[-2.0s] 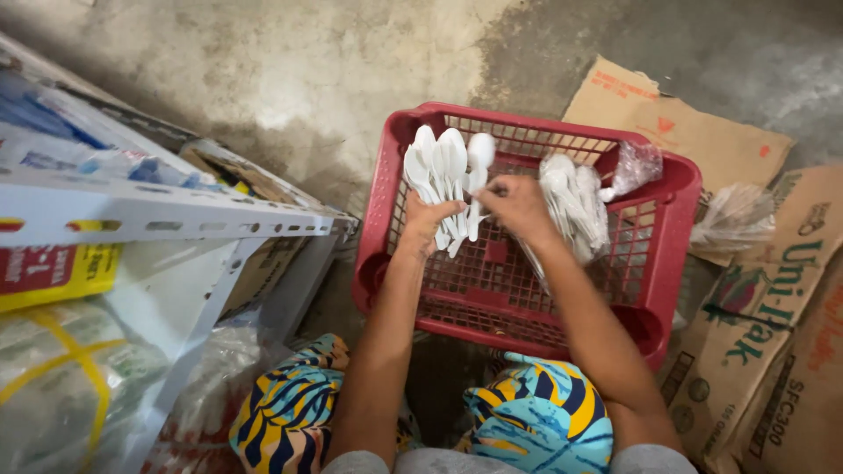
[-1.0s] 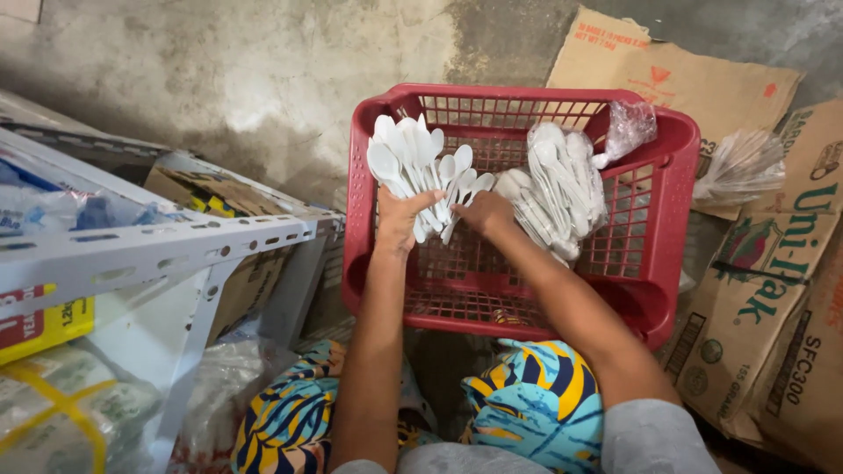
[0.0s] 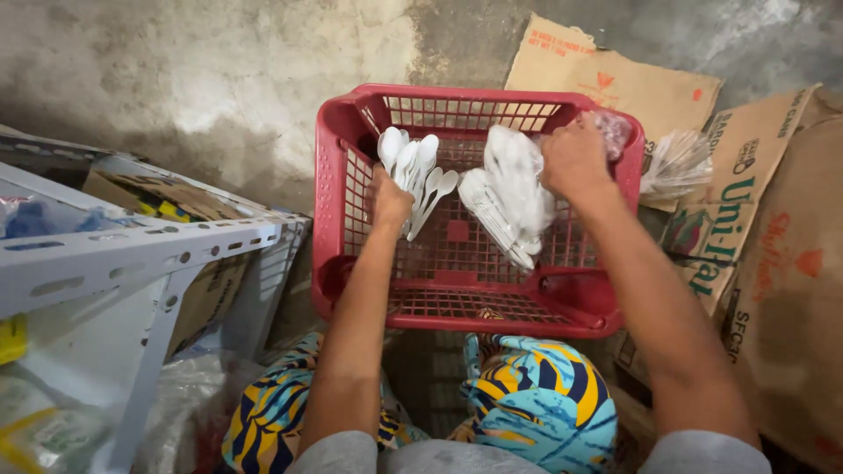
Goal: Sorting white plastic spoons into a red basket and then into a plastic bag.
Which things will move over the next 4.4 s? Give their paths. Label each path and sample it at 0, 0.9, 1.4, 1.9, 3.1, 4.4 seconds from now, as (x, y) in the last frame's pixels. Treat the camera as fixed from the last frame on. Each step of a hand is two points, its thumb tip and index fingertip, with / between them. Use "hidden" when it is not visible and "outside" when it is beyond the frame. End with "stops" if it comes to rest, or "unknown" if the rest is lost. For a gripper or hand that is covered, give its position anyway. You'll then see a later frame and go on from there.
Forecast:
bunch of white plastic spoons: (408, 169) (407, 168) (400, 154) (402, 145) (427, 131) (461, 58)
knotted bag of white plastic cutlery: (518, 180) (595, 143) (524, 190) (544, 170) (544, 170) hidden
left hand: (405, 196)/(385, 173) (404, 194)/(379, 166) (416, 179)/(374, 159) (423, 170)/(408, 142) (439, 149)/(397, 128) (481, 85)/(451, 57)
right hand: (553, 163)/(554, 151) (643, 140)/(658, 111) (551, 181)/(554, 162) (468, 191)/(470, 178) (438, 156)/(438, 152) (493, 56)/(478, 60)

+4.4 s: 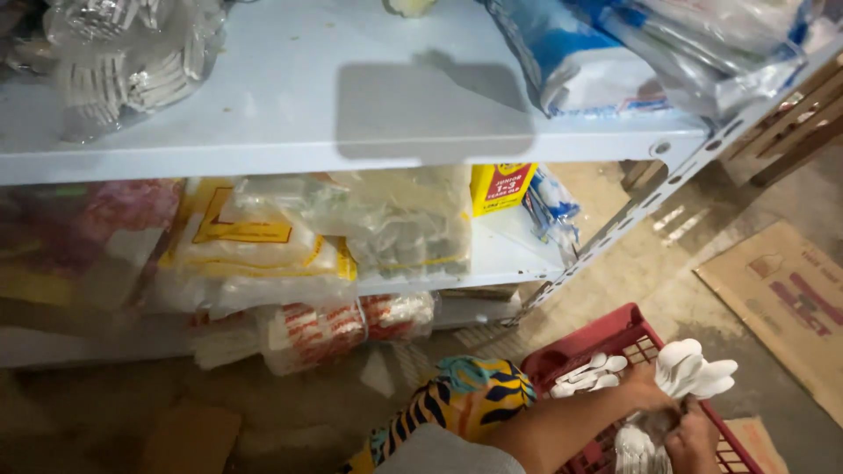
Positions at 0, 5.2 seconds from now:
bunch of white plastic spoons: (686, 378) (605, 415)
left hand: (692, 402)/(683, 371) (661, 473)/(658, 426)
right hand: (705, 400)/(687, 391) (582, 434)/(585, 409)

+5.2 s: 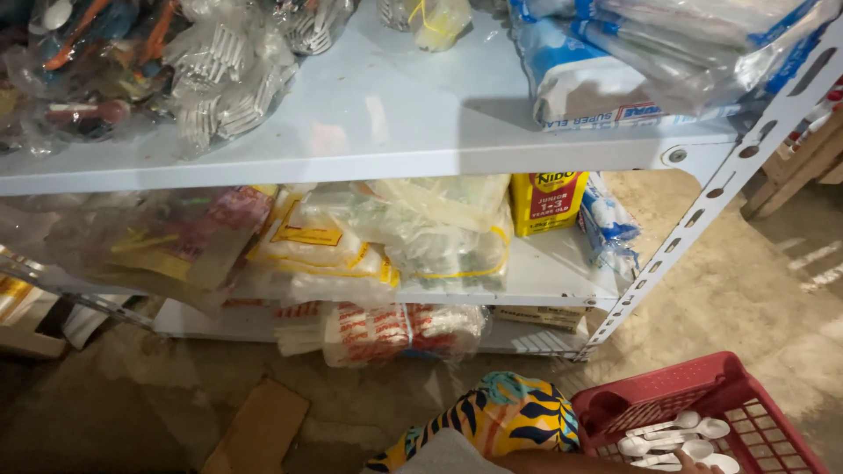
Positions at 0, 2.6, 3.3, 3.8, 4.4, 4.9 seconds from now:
bunch of white plastic spoons: (705, 463) outside outside outside outside outside
right hand: outside/(678, 454) outside outside outside outside outside

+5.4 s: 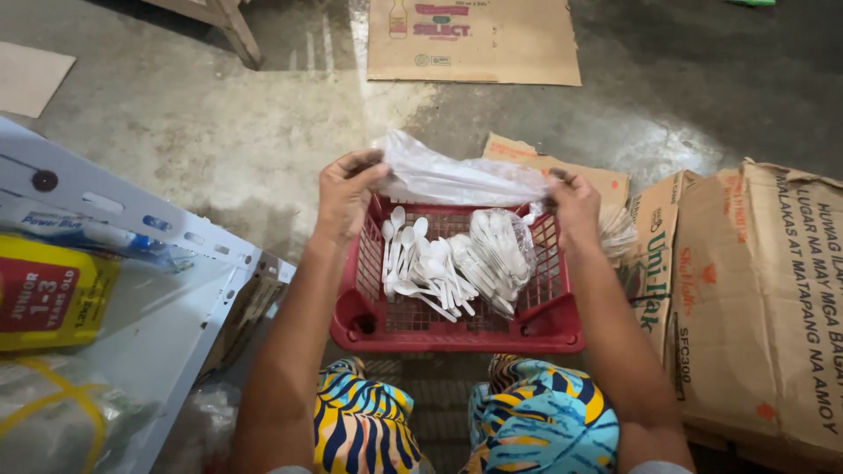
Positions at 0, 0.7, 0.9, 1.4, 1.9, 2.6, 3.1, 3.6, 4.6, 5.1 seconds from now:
thin translucent plastic bag: (458, 176) (435, 230) (441, 241) (442, 229) (465, 205) (507, 198) (490, 205) (453, 215) (435, 235) (443, 226)
left hand: (382, 168)/(378, 153) (445, 221)/(438, 160) (453, 241)/(455, 169) (417, 185)/(410, 179) (460, 213)/(456, 201) (429, 206)/(433, 207) (418, 202)/(420, 201) (436, 203)/(428, 192) (445, 204)/(432, 182) (428, 213)/(424, 190)
right hand: (551, 180)/(551, 173) (479, 193)/(469, 198) (456, 215)/(454, 215) (472, 211)/(467, 212) (492, 189)/(485, 185) (569, 167)/(556, 160) (573, 176)/(560, 170) (484, 204)/(486, 198) (459, 215)/(457, 217) (484, 202)/(482, 200)

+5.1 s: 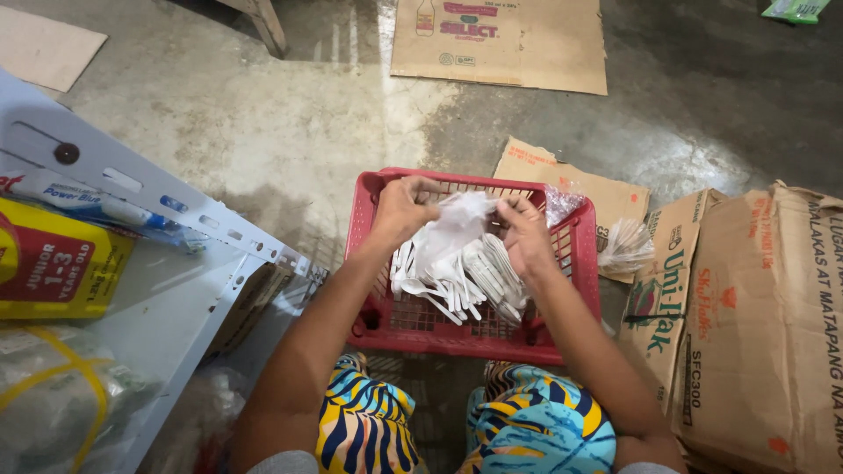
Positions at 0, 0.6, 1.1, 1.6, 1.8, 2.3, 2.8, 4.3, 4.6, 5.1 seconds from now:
thin translucent plastic bag: (454, 226) (448, 223) (456, 226) (463, 192) (464, 189) (465, 199) (439, 212) stops
left hand: (441, 212)/(438, 188) (415, 201)/(433, 194) (423, 220)/(425, 200) (432, 199)/(443, 196) (424, 197)/(444, 184) (425, 203)/(449, 186) (409, 216)/(423, 184) (407, 219)/(422, 193) stops
right hand: (498, 205)/(497, 203) (476, 235)/(473, 229) (499, 218)/(496, 211) (493, 220)/(498, 195) (495, 221)/(497, 193) (489, 226)/(493, 192) (466, 271)/(473, 270) (479, 276)/(485, 267) (484, 262)/(490, 264) (483, 263)/(496, 265)

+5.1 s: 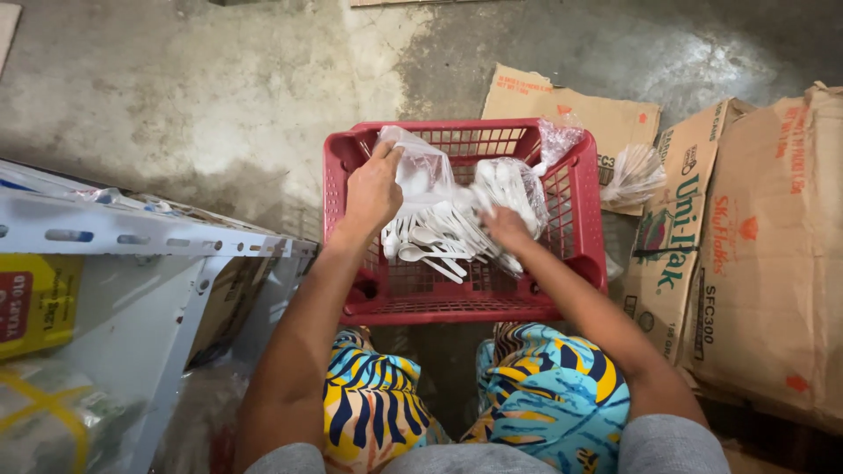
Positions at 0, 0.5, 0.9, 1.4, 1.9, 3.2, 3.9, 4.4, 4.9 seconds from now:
thin translucent plastic bag: (420, 170) (428, 166) (441, 172) (466, 194) (481, 203) (482, 163) (477, 193) (461, 223) (429, 178)
small stack of white plastic spoons: (485, 204) (488, 181) (456, 194) (438, 196) (447, 186) (508, 161) (479, 168) (445, 212) hidden
left hand: (388, 180)/(401, 150) (403, 187)/(420, 153) (462, 231)/(484, 190) (491, 243)/(517, 207) (422, 165)/(407, 169) (454, 205)/(455, 200) (515, 296)/(515, 286) (483, 252)/(470, 250) (399, 203)/(411, 191)
right hand: (479, 211)/(493, 211) (485, 192)/(484, 205) (466, 214)/(469, 222) (469, 204)/(461, 208) (473, 203)/(460, 193) (488, 174)/(481, 172) (487, 176)/(473, 180) (454, 212)/(455, 210) (434, 144)/(444, 128)

